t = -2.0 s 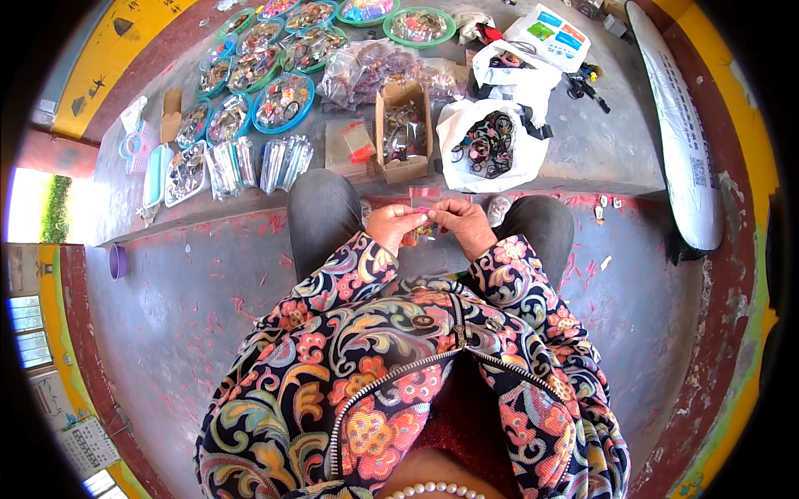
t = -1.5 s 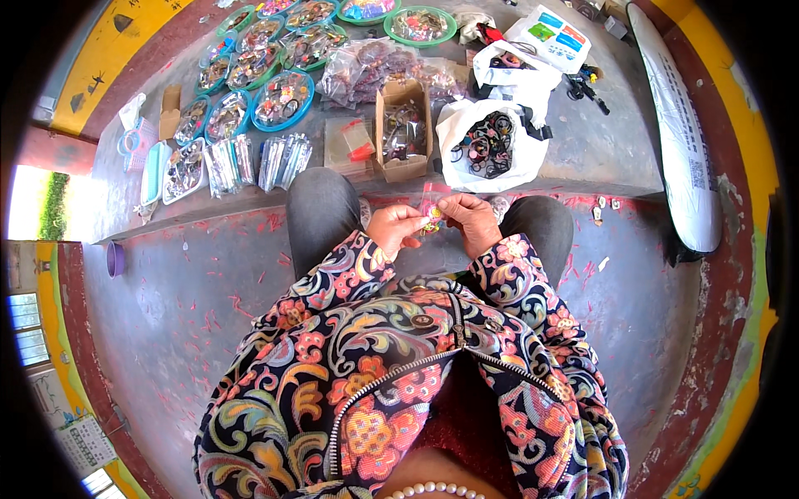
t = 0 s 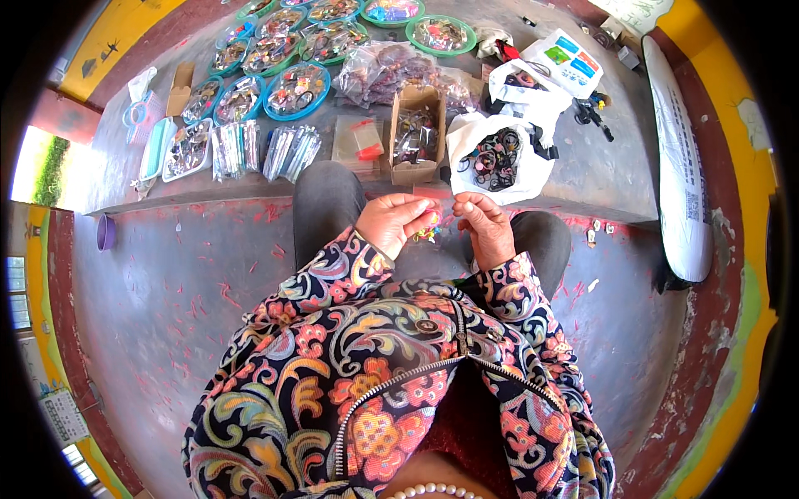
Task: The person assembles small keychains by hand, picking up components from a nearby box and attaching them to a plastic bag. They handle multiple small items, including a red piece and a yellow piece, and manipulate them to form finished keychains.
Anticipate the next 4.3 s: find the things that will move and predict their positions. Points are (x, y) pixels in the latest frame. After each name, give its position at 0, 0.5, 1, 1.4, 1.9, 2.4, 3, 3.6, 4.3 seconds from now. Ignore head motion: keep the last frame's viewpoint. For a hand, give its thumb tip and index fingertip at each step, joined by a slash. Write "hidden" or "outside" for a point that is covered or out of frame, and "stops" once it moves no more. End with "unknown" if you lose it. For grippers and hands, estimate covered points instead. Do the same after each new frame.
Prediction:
left hand: (419, 203)/(430, 203) (428, 211)/(440, 211) (434, 216)/(445, 214) (436, 228)/(440, 219) (432, 234)/(440, 226) (433, 234)/(440, 226) (429, 227)/(440, 217) stops
right hand: (466, 204)/(462, 206) (462, 208)/(460, 213) (448, 217)/(446, 207) (446, 225)/(445, 218) stops

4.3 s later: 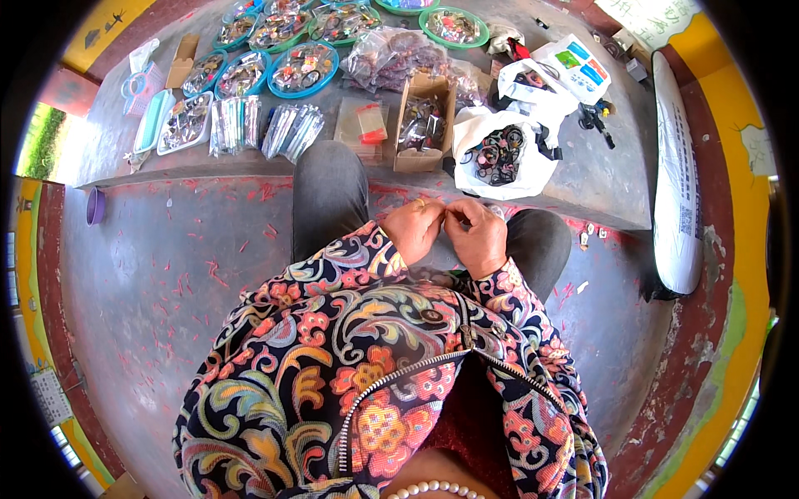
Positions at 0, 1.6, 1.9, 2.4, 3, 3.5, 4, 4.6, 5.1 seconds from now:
left hand: (437, 218)/(447, 208) (430, 196)/(446, 207) (427, 199)/(443, 210) (426, 197)/(441, 203) (442, 214)/(450, 215) (440, 214)/(447, 215) (437, 215)/(448, 214) (437, 209)/(449, 205) (437, 207)/(442, 209)
right hand: (452, 216)/(453, 209) (582, 313)/(581, 313) (586, 302)/(584, 299) (486, 209)/(482, 204) (459, 221)/(457, 221) (458, 222)/(457, 216) (460, 226)/(455, 218) (465, 226)/(459, 223) (470, 218)/(466, 202)

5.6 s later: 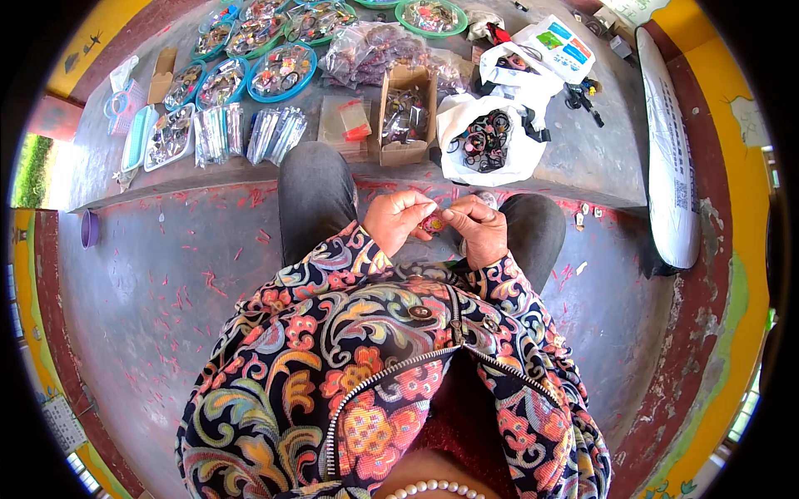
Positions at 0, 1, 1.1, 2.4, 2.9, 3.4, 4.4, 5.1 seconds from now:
small clear zip bag with pink and yellow trinkets: (434, 222) (444, 206) (442, 208) (427, 213) (436, 211) (439, 224) (432, 221) (433, 206)
left hand: (428, 206)/(436, 209) (427, 214)/(431, 213) (427, 213)/(430, 213) (427, 223)/(425, 219) (430, 219)/(434, 214) (435, 220)/(437, 219) (431, 216)/(435, 213) (419, 209)/(425, 197)
right hand: (446, 216)/(450, 217) (470, 202)/(469, 204) (469, 202)/(468, 204) (439, 219)/(435, 216) (446, 217)/(447, 214) (448, 215)/(448, 218) (446, 216)/(445, 217) (455, 203)/(449, 209)

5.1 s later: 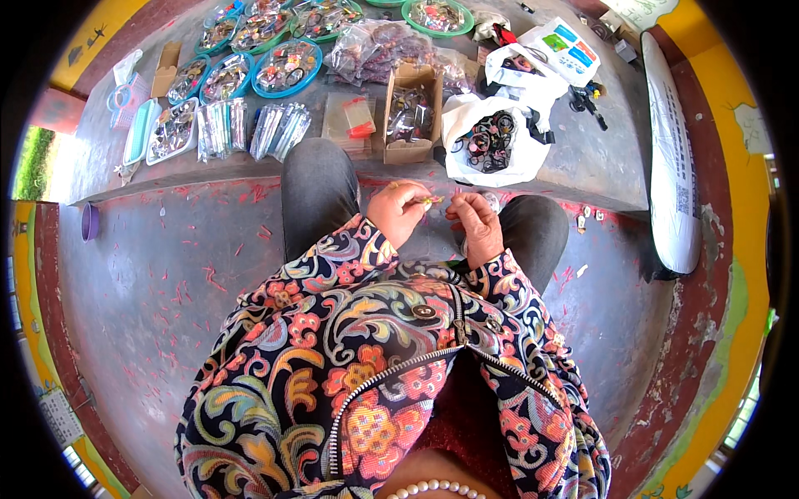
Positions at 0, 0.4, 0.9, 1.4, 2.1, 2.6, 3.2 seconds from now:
left hand: (423, 206)/(429, 195) (413, 197)/(429, 180) (432, 209)/(434, 211) (431, 212)/(433, 213) stops
right hand: (459, 201)/(453, 207) (458, 205)/(453, 213) (453, 208)/(448, 212) (448, 215)/(447, 214) stops

